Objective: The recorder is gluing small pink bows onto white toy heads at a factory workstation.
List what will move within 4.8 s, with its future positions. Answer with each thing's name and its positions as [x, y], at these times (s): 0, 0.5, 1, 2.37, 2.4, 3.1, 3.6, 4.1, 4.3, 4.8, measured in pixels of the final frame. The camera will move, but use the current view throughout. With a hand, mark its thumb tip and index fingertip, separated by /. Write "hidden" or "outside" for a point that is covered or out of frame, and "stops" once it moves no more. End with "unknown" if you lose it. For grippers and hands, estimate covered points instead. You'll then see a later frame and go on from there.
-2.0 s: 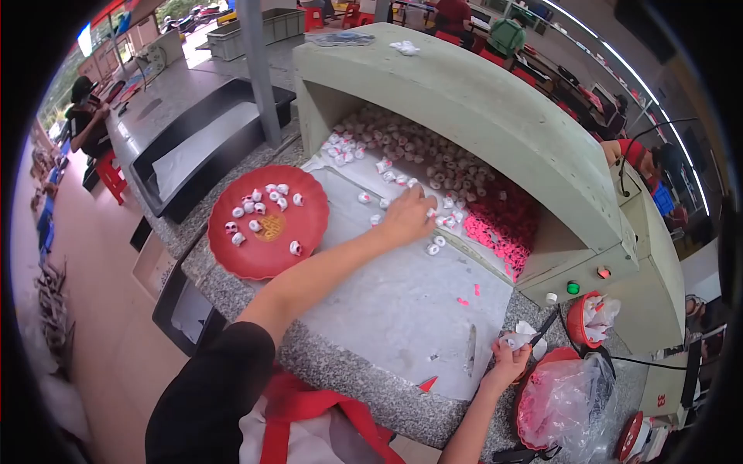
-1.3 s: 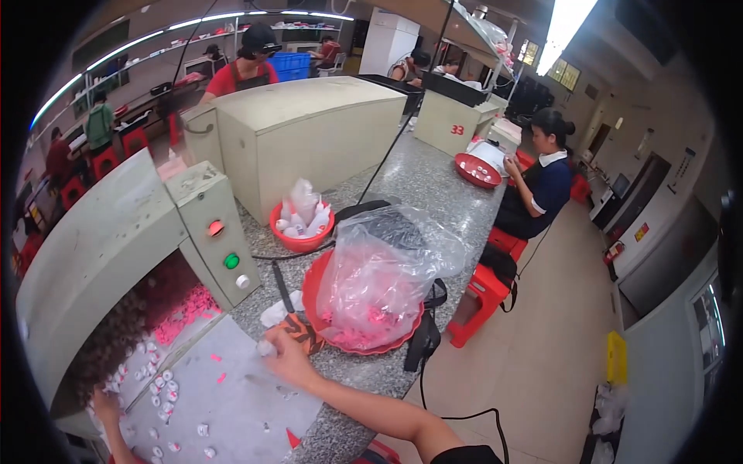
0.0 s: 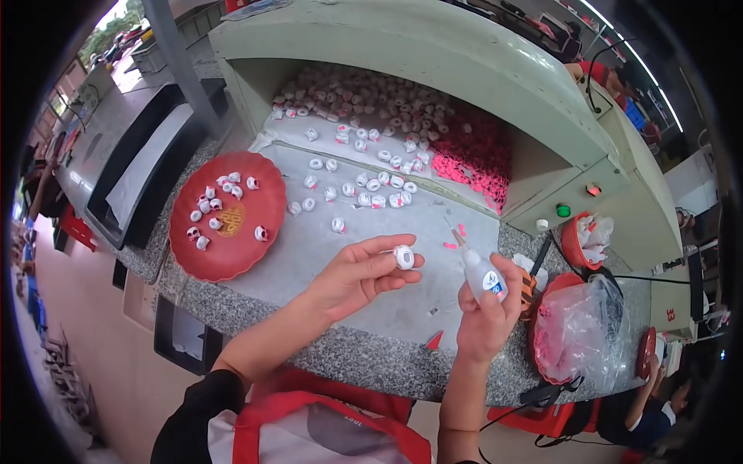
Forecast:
clear glue bottle: [483, 276] [492, 293] [451, 331] [449, 328] [449, 328] [450, 328] [478, 264] [475, 276] [462, 297] [455, 297]
white toy head: [404, 256] [406, 266] [402, 266] [402, 269] [402, 269] [398, 266] [391, 287] [411, 256] [412, 263] [421, 274]
small pink bow: [450, 246] [450, 246] [450, 246] [450, 246] [450, 246] [450, 246] [450, 246] [453, 260] [427, 277] [417, 277]
left hand: [389, 259]/[410, 240] [395, 266]/[407, 248] [399, 280]/[403, 250] [397, 282]/[403, 254] [398, 283]/[403, 254] [394, 282]/[399, 252] [386, 300]/[396, 281] [406, 270]/[408, 244] [407, 275]/[414, 249] [412, 287]/[425, 264]
right hand: [488, 288]/[493, 259] [498, 291]/[501, 277] [436, 328]/[455, 310] [436, 321]/[453, 304] [436, 322]/[452, 304] [438, 320]/[455, 303] [480, 267]/[477, 256] [450, 267]/[453, 261] [433, 286]/[433, 273] [424, 287]/[434, 280]

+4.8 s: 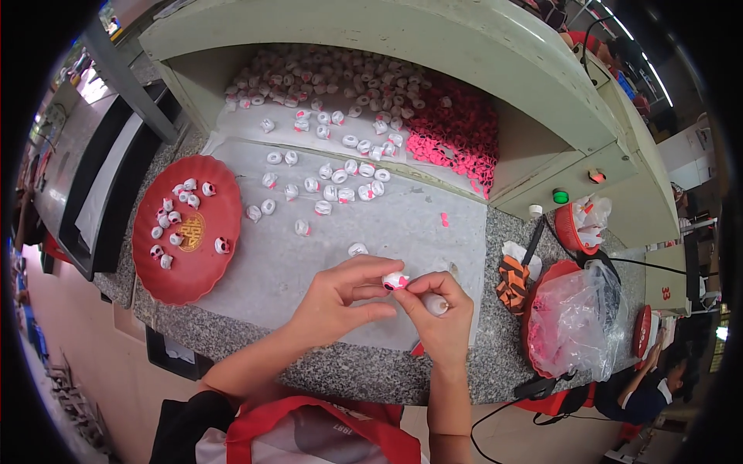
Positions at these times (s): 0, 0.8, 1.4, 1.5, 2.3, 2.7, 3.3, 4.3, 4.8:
clear glue bottle: [435, 304] [428, 305] [423, 303] [423, 302] [430, 300] [421, 301] [437, 285] [425, 332] [425, 337]
white toy head: [395, 281] [390, 280] [384, 281] [384, 277] [392, 291] [320, 249] hidden hidden hidden
white toy head: [302, 227] [302, 227] [302, 227] [302, 227] [302, 227] [302, 227] [339, 244] [369, 266] [368, 264]
left hand: [384, 297]/[398, 271] [380, 292]/[391, 270] [376, 291]/[386, 268] [376, 289]/[384, 266] [377, 304]/[380, 283] [312, 262]/[312, 239] [341, 256]/[346, 237] [367, 283]/[369, 252] [362, 279]/[369, 250]
right hand: [399, 294]/[410, 285] [396, 294]/[403, 280] [394, 293]/[398, 281] [397, 292]/[399, 279] [390, 304]/[402, 279] [386, 299]/[398, 281] [430, 298]/[442, 273] [409, 331]/[429, 308] [410, 331]/[428, 312]

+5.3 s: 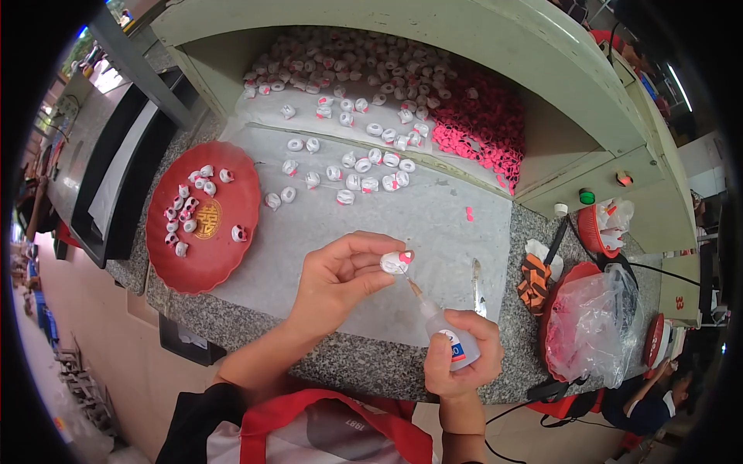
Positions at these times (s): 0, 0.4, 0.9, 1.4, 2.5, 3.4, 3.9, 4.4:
clear glue bottle: [452, 341] [453, 343] [475, 311] [478, 238] [469, 295] [452, 296] [450, 297] [442, 305]
white toy head: [395, 262] [392, 261] [390, 260] [397, 258] [404, 263] [410, 270] [410, 271] [412, 280]
small pink bow: [469, 213] [469, 213] [469, 213] [469, 213] [413, 278] hidden hidden [415, 281]
left hand: [389, 280]/[391, 248] [385, 279]/[389, 242] [381, 276]/[388, 243] [392, 273]/[399, 241] [401, 277]/[406, 248] [400, 282]/[412, 258] [402, 283]/[413, 257] [397, 277]/[399, 241]
right hand: [435, 334]/[455, 312] [438, 334]/[458, 315] [456, 313]/[473, 292] [462, 240]/[474, 237] [426, 284]/[430, 274] [414, 284]/[424, 270] [413, 284]/[422, 269] [408, 294]/[419, 270]

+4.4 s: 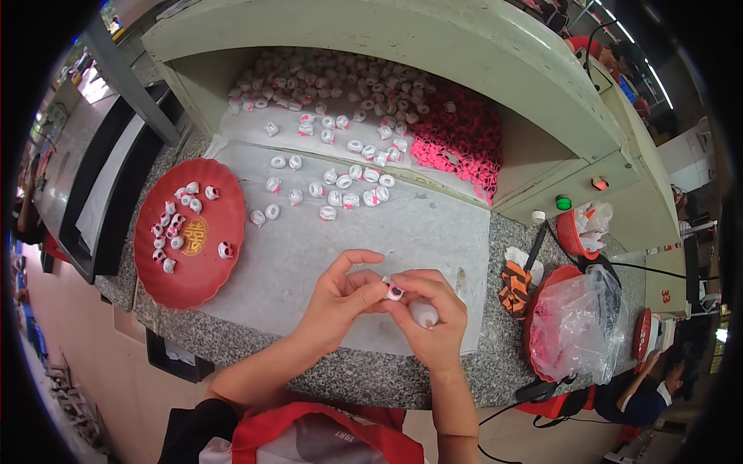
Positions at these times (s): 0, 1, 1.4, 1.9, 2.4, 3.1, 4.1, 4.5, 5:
clear glue bottle: [424, 313] [473, 282] [460, 282] [468, 292] [505, 291] [496, 284] [426, 323] [429, 316] [424, 311]
white toy head with pink trim: [225, 249] [225, 249] [225, 249] [225, 249] [225, 249] [228, 242] [369, 299] [390, 301] [378, 300]
left hand: [378, 288]/[380, 254] [212, 206]/[205, 185] [557, 186]/[554, 176] [489, 124]/[486, 116] [439, 278]/[437, 261] [230, 239]/[230, 225] [333, 273]/[345, 270] [377, 301]/[389, 286] [365, 300]/[369, 286]
right hand: [391, 304]/[400, 281] [447, 274]/[450, 269] [461, 275]/[467, 271] [460, 281]/[468, 278] [483, 272]/[486, 272] [478, 271]/[481, 271] [403, 325]/[413, 312] [409, 321]/[416, 307] [398, 319]/[402, 311]

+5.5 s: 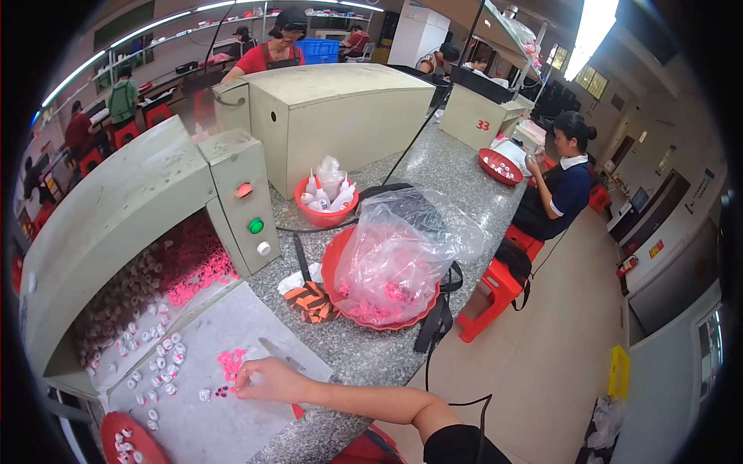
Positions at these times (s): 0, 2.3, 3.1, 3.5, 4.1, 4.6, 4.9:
clear glue bottle: [255, 378] [216, 379] [232, 419] [228, 420] [228, 421] [226, 421] [231, 413]
white toy head: [204, 396] [189, 399] [189, 403] [189, 404] [191, 404] [189, 408] [191, 398]
left hand: [145, 455]/[136, 451] [194, 407]/[182, 392] unknown
right hand: [241, 393]/[243, 387] [215, 390]/[210, 365] [226, 423]/[219, 404] [225, 422]/[213, 404] [224, 423]/[214, 405] [222, 423]/[210, 406] [228, 416]/[218, 400]

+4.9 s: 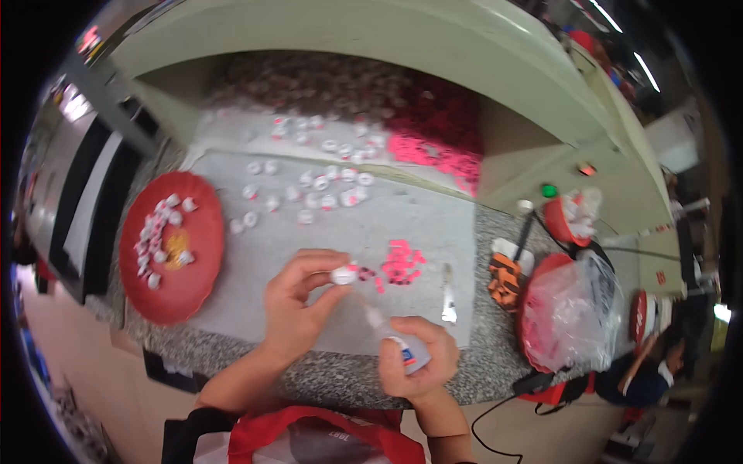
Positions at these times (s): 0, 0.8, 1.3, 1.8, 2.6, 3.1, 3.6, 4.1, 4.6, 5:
clear glue bottle: [402, 346] [390, 346] [390, 347] [382, 337] [391, 350] [393, 359] [393, 356] [393, 356] [403, 351] [383, 278]
white toy head: [344, 275] [308, 258] [321, 280] [306, 264] [306, 268] [334, 285] [336, 284] [332, 281] [339, 284] [295, 251]
left hand: [348, 290]/[342, 262] [307, 269]/[303, 243] [321, 296]/[315, 264] [305, 279]/[302, 247] [306, 286]/[298, 253] [334, 302]/[325, 270] [337, 302]/[329, 271] [331, 296]/[326, 267] [338, 302]/[333, 269] [301, 272]/[290, 237]
right hand: [388, 341]/[402, 323] [377, 342]/[391, 322] [376, 345]/[389, 324] [365, 334]/[383, 315] [370, 344]/[386, 325] [376, 352]/[393, 332] [376, 347]/[394, 329] [378, 348]/[394, 332] [385, 344]/[399, 329] [372, 280]/[379, 272]

